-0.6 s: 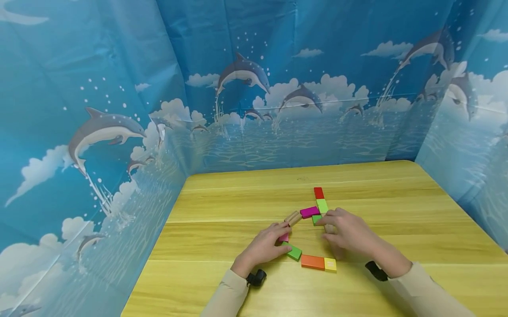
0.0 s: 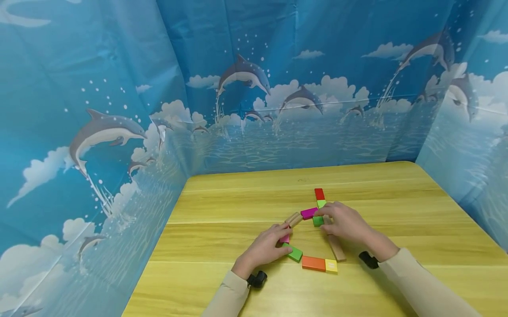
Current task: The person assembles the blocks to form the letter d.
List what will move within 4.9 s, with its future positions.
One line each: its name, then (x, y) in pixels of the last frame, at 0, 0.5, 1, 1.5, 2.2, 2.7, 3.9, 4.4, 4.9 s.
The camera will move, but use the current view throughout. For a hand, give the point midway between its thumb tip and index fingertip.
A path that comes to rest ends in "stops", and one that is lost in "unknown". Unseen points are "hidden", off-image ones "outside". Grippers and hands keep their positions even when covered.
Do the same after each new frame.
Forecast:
small green block: (318, 221) (318, 221) (318, 222) (317, 223) (318, 226) (325, 230) (346, 258) (345, 263) (343, 265)
right hand: (325, 222) (322, 223) (321, 223) (322, 225) (322, 227) (330, 232) (347, 260) (346, 265) (345, 267)

